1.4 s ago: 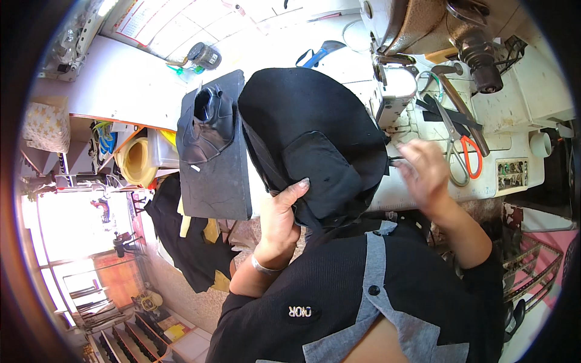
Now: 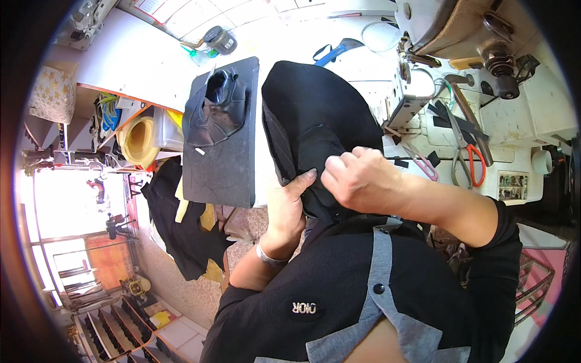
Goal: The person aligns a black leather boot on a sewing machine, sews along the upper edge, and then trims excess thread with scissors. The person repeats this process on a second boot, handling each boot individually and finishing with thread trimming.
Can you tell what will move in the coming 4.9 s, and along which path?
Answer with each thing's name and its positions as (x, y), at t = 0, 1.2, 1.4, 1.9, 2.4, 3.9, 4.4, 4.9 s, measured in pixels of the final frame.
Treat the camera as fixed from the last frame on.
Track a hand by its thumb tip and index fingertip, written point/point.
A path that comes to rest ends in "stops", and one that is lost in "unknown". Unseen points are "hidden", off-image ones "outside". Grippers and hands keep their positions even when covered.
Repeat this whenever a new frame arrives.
black leather boot upper: (320, 132) (315, 156) (314, 143) (344, 153) (317, 164) (329, 128) (332, 129) (302, 126)
left hand: (311, 172)/(306, 153) (277, 166)/(277, 164) (274, 153)/(283, 149) (290, 181)/(294, 140) (281, 156)/(289, 147) (295, 161)/(299, 146) (299, 163)/(302, 149) (309, 163)/(287, 138)
right hand: (335, 184)/(342, 179) (377, 117)/(346, 125) (359, 133)/(345, 97) (360, 134)/(329, 112) (335, 134)/(328, 106) (326, 169)/(333, 169) (331, 170)/(335, 172) (324, 166)/(326, 167)

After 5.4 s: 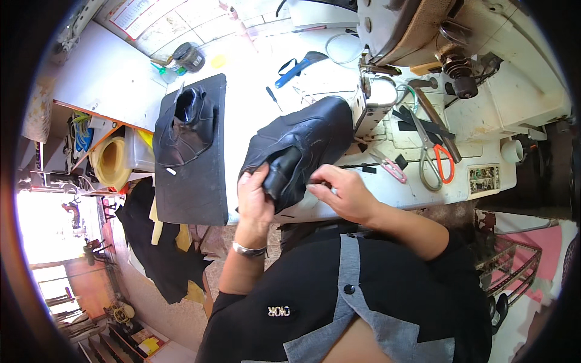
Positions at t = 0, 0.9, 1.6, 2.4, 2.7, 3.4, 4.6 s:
black leather boot upper: (298, 150) (301, 158) (276, 155) (308, 194) (293, 151) stops
pink thread snips: (389, 166) (351, 172) (287, 141) (312, 163) (293, 176) (290, 183) (288, 181)
small black strip: (325, 185) hidden hidden (289, 183) (262, 178) (269, 179) (279, 177)
left hand: (268, 162)/(272, 152) (268, 168)/(279, 160) (248, 178)/(245, 176) (284, 181)/(288, 179) (271, 172)/(272, 167) (268, 178)/(269, 172) (280, 184)/(281, 184)
right hand: (315, 188)/(319, 182) (351, 188)/(353, 175) (290, 172)/(290, 135) (311, 167)/(310, 154) (313, 166)/(298, 190) (297, 175)/(297, 199) (298, 178)/(297, 198)

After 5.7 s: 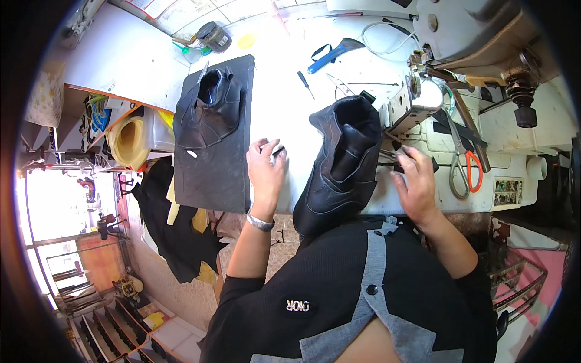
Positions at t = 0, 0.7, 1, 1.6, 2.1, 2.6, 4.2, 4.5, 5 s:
black leather boot upper: (340, 165) (334, 175) (333, 176) (316, 116) (292, 104) (294, 105) (299, 110) stops
pink thread snips: (392, 156) hidden hidden (405, 162) stops
left hand: (280, 152)/(277, 144) (328, 177)/(323, 167) (324, 171)/(321, 169) (296, 178)/(306, 158) (268, 164)/(281, 151) (263, 176)/(275, 156) (263, 185)/(268, 164) (264, 188)/(262, 163) (253, 193)/(248, 153)
right hand: (393, 173)/(400, 151) (339, 153)/(331, 128) (340, 157)/(331, 131) (323, 189)/(304, 174) (326, 138)/(319, 128) (314, 170)/(312, 158) (312, 162)/(308, 150) (309, 171)/(304, 159) (308, 158)/(292, 135)

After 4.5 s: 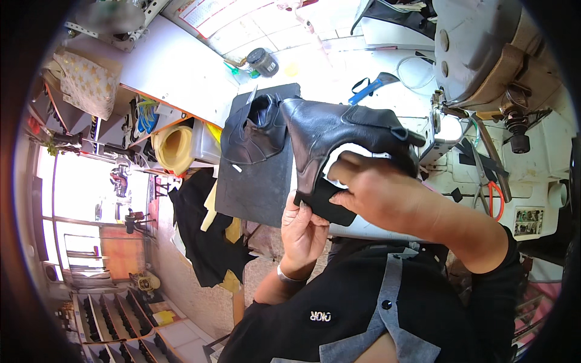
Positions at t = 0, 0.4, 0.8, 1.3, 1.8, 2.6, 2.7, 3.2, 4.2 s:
black leather boot upper: (338, 138) (339, 137) (343, 135) (333, 118) (346, 130) stops
pink thread snips: (429, 190) (429, 190) (427, 189) (424, 188) (422, 186) (419, 203) (406, 199) (396, 197) (420, 196)
small black strip: hidden hidden hidden (320, 176) (364, 196) (381, 200) (379, 194) (386, 198) (365, 185)
left hand: (304, 203)/(305, 182) (294, 206)/(293, 172) (306, 179)/(322, 155) (315, 178)/(309, 168) (359, 191)/(360, 189) (373, 202)/(374, 197) (374, 197)/(377, 194) (380, 198)/(382, 196) (361, 185)/(362, 187)
right hand: (343, 191)/(341, 181) (344, 180)/(333, 160) (342, 189)/(349, 146) (362, 121)/(368, 108) (429, 199)/(431, 185) (415, 202)/(410, 205) (412, 201)/(407, 206) (397, 201)/(395, 209) (414, 203)/(419, 194)

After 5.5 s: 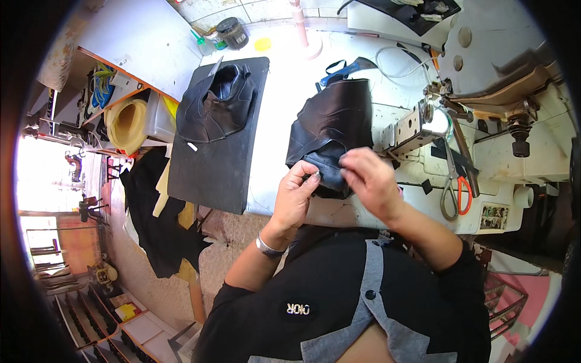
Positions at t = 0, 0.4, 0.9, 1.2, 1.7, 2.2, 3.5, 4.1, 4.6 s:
black leather boot upper: (331, 134) (338, 131) (325, 144) (323, 148) (330, 157) (322, 161) (351, 172) (355, 169) (361, 165)
small black strip: (318, 175) (316, 177) (314, 180) (318, 179) (314, 186) (306, 193) hidden hidden (315, 199)
left hand: (318, 175)/(318, 173) (327, 185)/(324, 184) (313, 181)/(311, 181) (314, 181)/(312, 181) (310, 184)/(284, 159) (298, 196)/(274, 182) (300, 201)/(303, 182) (305, 198)/(313, 182) (307, 199)/(317, 180)
right hand: (344, 175)/(344, 166) (344, 171)/(342, 168) (359, 170)/(368, 168) (336, 183)/(338, 176) (328, 198)/(320, 184) (325, 204)/(315, 189) (370, 187)/(367, 173) (377, 194)/(372, 168) (376, 182)/(373, 165)

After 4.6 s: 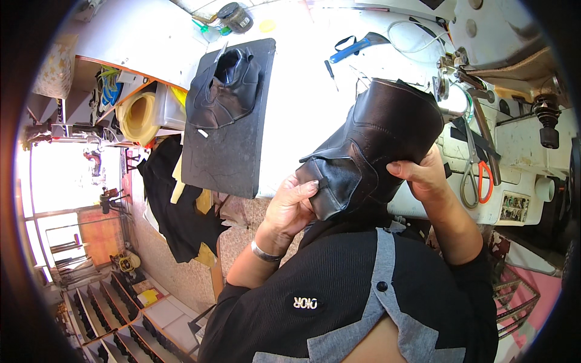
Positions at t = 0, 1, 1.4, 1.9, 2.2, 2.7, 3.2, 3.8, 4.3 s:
black leather boot upper: (372, 147) (363, 128) (364, 126) (362, 114) (377, 107) (313, 105) stops
small black strip: (323, 183) hidden hidden hidden hidden hidden hidden (280, 142) (284, 142)
left hand: (314, 184)/(326, 163) (336, 152)/(333, 147) (339, 158)/(333, 153) (341, 108)/(349, 96) (358, 78)/(368, 67) (309, 93)/(311, 82) (301, 78)/(304, 70) (279, 142)/(274, 139) (280, 147)/(272, 138)
right hand: (387, 166)/(384, 147) (442, 161)/(455, 124) (447, 153)/(448, 124) (442, 127)/(442, 98) (456, 119)/(458, 92) (449, 122)/(462, 113) (434, 94)/(455, 97) (431, 83)/(446, 85) (452, 88)/(458, 89)

